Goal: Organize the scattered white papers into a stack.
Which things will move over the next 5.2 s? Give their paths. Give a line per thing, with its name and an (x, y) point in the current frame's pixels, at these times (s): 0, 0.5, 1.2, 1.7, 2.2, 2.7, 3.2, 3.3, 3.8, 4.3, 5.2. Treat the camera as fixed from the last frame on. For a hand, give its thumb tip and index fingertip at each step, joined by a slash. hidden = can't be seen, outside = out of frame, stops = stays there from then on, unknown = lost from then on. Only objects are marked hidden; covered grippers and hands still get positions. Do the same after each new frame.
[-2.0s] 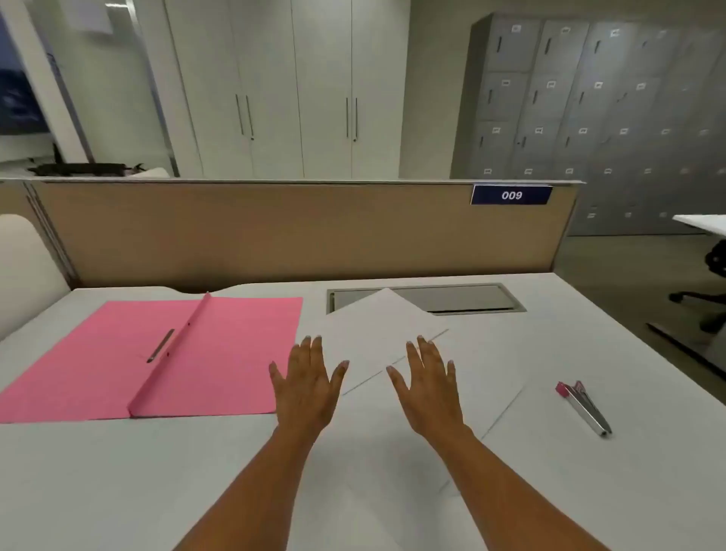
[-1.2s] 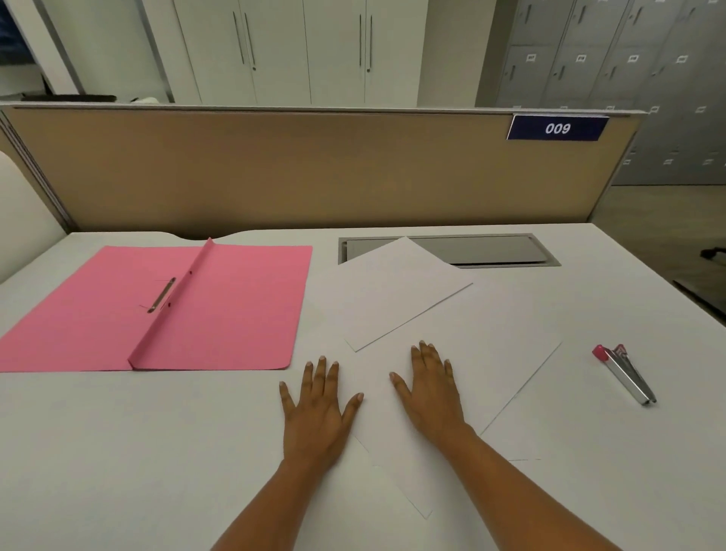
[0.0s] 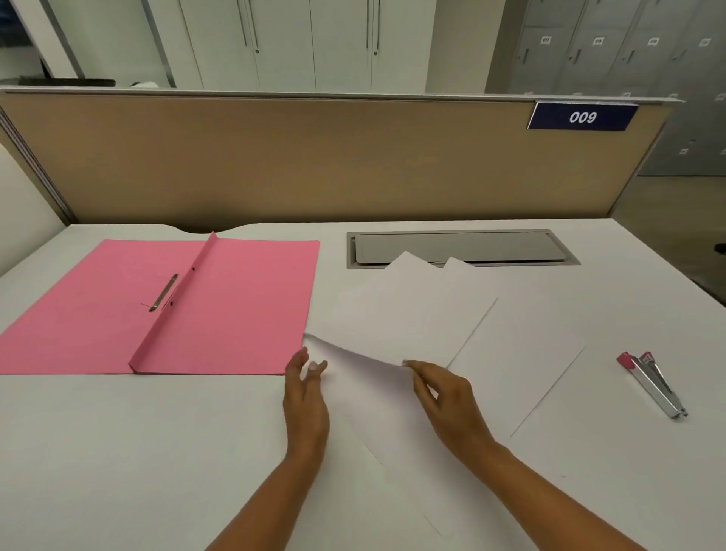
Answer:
white paper sheet / stack: (397, 318) (394, 369) (382, 364) (384, 363) (385, 361) (381, 361) (378, 374) (389, 370) (367, 361) (370, 361) (374, 362)
white paper sheet: (505, 347) (505, 347) (492, 345) (475, 367) (475, 367) (523, 243) (411, 339) (396, 360) hidden hidden hidden
white paper sheet: hidden hidden hidden (451, 488) (451, 488) (451, 488) (451, 488) (451, 488) (467, 465) (473, 461) (486, 450)
left hand: (313, 363)/(311, 345) (324, 384)/(329, 380) (320, 405)/(323, 389) (325, 405)/(327, 390) (324, 405)/(327, 390) (323, 403)/(326, 388) (317, 374)/(331, 385) (331, 374)/(331, 378) (306, 400)/(300, 370) (309, 401)/(303, 374) (314, 400)/(308, 375)
right hand: (410, 374)/(401, 362) (439, 435)/(421, 431) (457, 403)/(514, 358) (479, 387)/(525, 366) (477, 379)/(520, 357) (605, 245)/(600, 240) (482, 337)/(468, 332) (467, 351)/(454, 353) (455, 378)/(487, 349) (455, 383)/(496, 342) (470, 366)/(493, 361)

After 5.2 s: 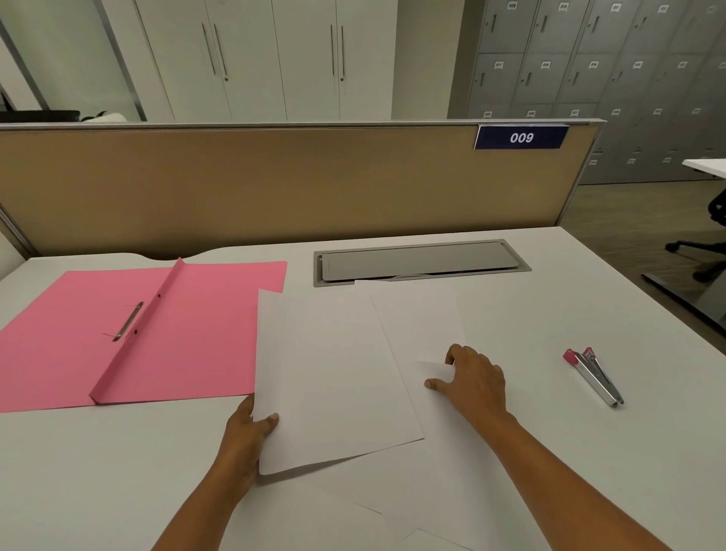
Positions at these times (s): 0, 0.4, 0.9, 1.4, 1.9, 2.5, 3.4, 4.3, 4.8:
white paper sheet / stack: (332, 375) (325, 368) (333, 378) (332, 384) (333, 382) (336, 380) (348, 390) (346, 381) (342, 379)
white paper sheet: (437, 449) (441, 348) (393, 272) (331, 390) hidden hidden hidden hidden hidden
white paper sheet: hidden (438, 460) (438, 460) (438, 460) (440, 445) (435, 426) (358, 347) hidden hidden
white paper sheet: (422, 327) (422, 327) (422, 327) (422, 327) (422, 327) (422, 327) hidden (431, 345) (426, 342)
left hand: (279, 417)/(273, 393) (275, 409)/(269, 383) (283, 403)/(285, 385) (293, 406)/(291, 392) (287, 414)/(283, 392) (288, 413)/(284, 391) (270, 385)/(297, 397) (298, 420)/(292, 395) (291, 415)/(283, 391)
right hand: (427, 372)/(449, 365) (491, 312)/(493, 318) (473, 258)/(470, 264) (400, 369)/(403, 368) (423, 382)/(456, 357) (430, 368)/(447, 361) (417, 308)/(410, 304) (426, 376)/(471, 359) (453, 353)/(466, 349)

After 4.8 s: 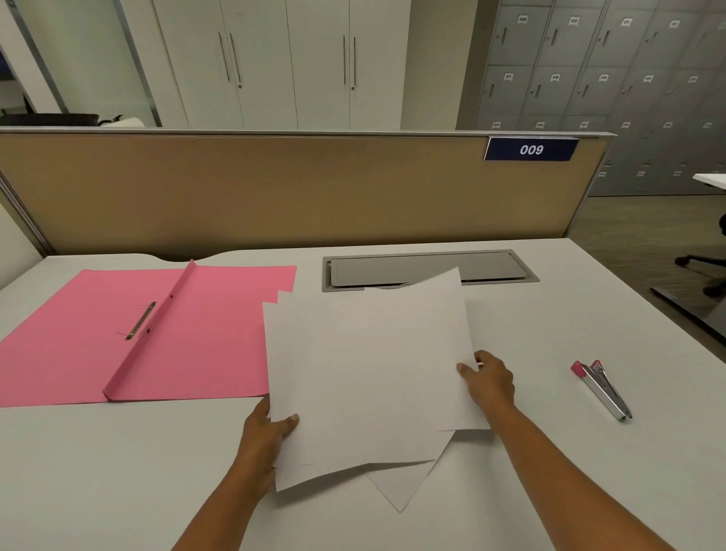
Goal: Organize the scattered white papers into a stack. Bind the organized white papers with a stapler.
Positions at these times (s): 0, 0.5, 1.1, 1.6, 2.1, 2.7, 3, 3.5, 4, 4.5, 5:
white paper sheet / stack: (349, 384) (322, 359) (337, 382) (388, 357) (456, 339) (439, 345) (423, 360) (401, 382) (396, 379) (389, 396) (391, 355)
white paper sheet: (433, 350) (431, 306) (389, 308) (397, 342) hidden hidden hidden hidden hidden hidden hidden
white paper sheet: (402, 482) (402, 482) (402, 482) (402, 482) (380, 396) (373, 395) (340, 362) (320, 373) hidden hidden hidden
left hand: (298, 418)/(291, 395) (277, 398)/(271, 374) (298, 406)/(291, 380) (334, 378)/(333, 358) (348, 372)/(333, 353) (348, 383)/(322, 361) (340, 362)/(328, 352) (310, 334)/(305, 344) (316, 356)/(328, 356) (339, 368)/(332, 359) (344, 339)/(347, 316)
right hand: (461, 361)/(473, 358) (479, 319)/(471, 325) (454, 316)/(450, 313) (433, 373)/(444, 368) (473, 379)/(474, 369) (465, 383)/(464, 374) (460, 381)/(458, 366) (451, 384)/(449, 372) (443, 383)/(442, 367) (428, 390)/(429, 370) (437, 331)/(445, 311)

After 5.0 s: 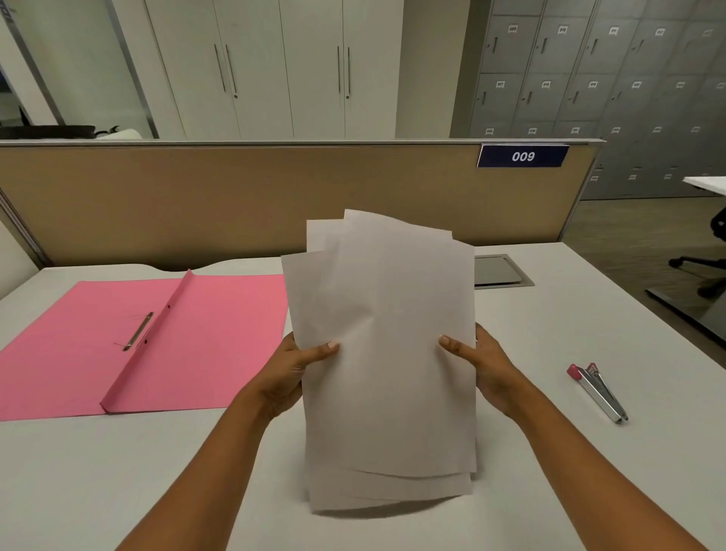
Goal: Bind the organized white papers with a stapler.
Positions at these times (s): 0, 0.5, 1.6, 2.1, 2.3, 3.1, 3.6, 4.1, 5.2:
white paper sheet / stack: (388, 361) (394, 327) (399, 330) (398, 328) (396, 328) (388, 298) (385, 379) (372, 369) (381, 328)
left hand: (342, 346)/(344, 324) (344, 337)/(342, 305) (335, 267)/(347, 285) (315, 232)/(327, 275) (325, 239)/(344, 234) (285, 286)/(257, 244) (315, 366)/(311, 350) (296, 356)/(299, 352) (308, 345)/(312, 341)
right hand: (433, 337)/(441, 317) (452, 326)/(450, 299) (484, 249)/(472, 266) (496, 227)/(476, 253) (495, 230)/(473, 256) (428, 262)/(426, 263) (377, 321)/(365, 321) (435, 320)/(443, 310) (432, 335)/(446, 340)

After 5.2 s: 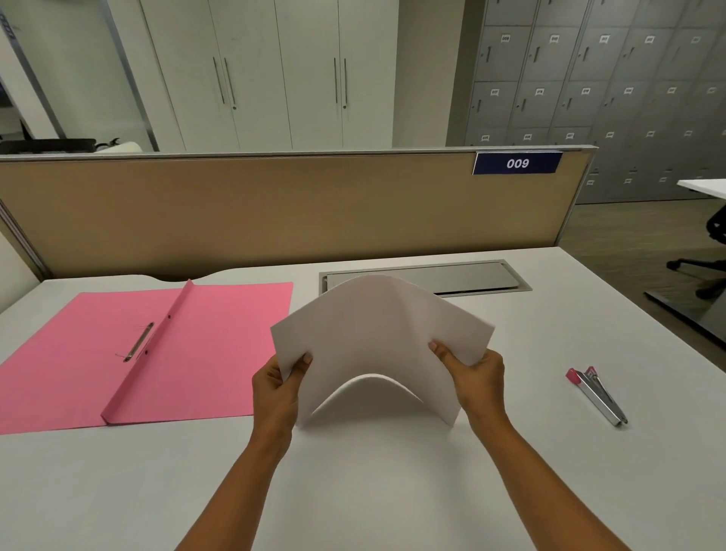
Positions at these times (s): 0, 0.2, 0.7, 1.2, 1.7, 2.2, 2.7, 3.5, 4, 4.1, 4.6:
white paper sheet / stack: (380, 335) (378, 341) (376, 343) (377, 343) (372, 353) (376, 371) (349, 369) (361, 369) stops
pink and silver stapler: (598, 396) (598, 396) (598, 396) (598, 396) (598, 396) (598, 396) (598, 396) (598, 396) (598, 396) (598, 396) (564, 389)
left hand: (308, 354)/(312, 349) (316, 362)/(315, 357) (311, 365)/(311, 358) (311, 368)/(311, 360) (300, 371)/(296, 372) (298, 387)/(294, 388) (319, 411)/(326, 423) (363, 429)/(364, 436) (378, 422)/(378, 430) (378, 421)/(378, 430) (369, 417)/(369, 426)
right hand: (430, 341)/(444, 346) (428, 352)/(442, 351) (427, 357)/(438, 355) (428, 360)/(440, 360) (432, 356)/(443, 359) (432, 370)/(443, 362) (344, 423)/(345, 458) (392, 422)/(396, 436) (535, 380)/(556, 359) (554, 384)/(576, 362) (556, 386)/(570, 373)

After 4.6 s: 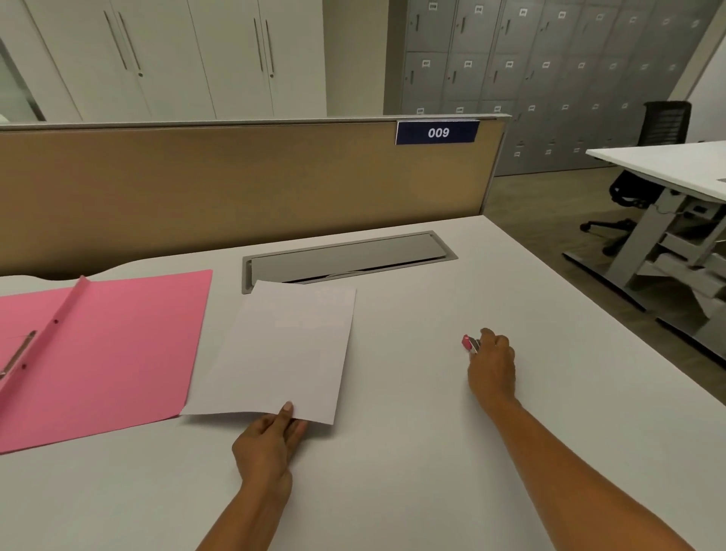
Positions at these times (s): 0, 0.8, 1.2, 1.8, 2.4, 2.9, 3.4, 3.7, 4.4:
white paper sheet / stack: (284, 352) (250, 365) (249, 367) (247, 366) (247, 366) (247, 367) (248, 368) (244, 373) (242, 373)
pink and silver stapler: (481, 350) (341, 434) (328, 436) (322, 456) (312, 454) (311, 450) (312, 450) (309, 453) (303, 456)
left hand: (291, 405)/(289, 414) (259, 410)/(257, 419) (258, 414)/(259, 422) (279, 414)/(273, 425) (278, 406)/(272, 418) (283, 407)/(280, 418) (283, 409)/(282, 422) (289, 394)/(284, 441) (301, 404)/(293, 434)
right hand: (474, 348)/(486, 334) (312, 409)/(319, 416) (298, 421)/(309, 419) (322, 396)/(290, 436) (302, 394)/(286, 428) (295, 393)/(283, 425) (292, 397)/(288, 425) (289, 398)/(290, 431) (281, 402)/(283, 434)

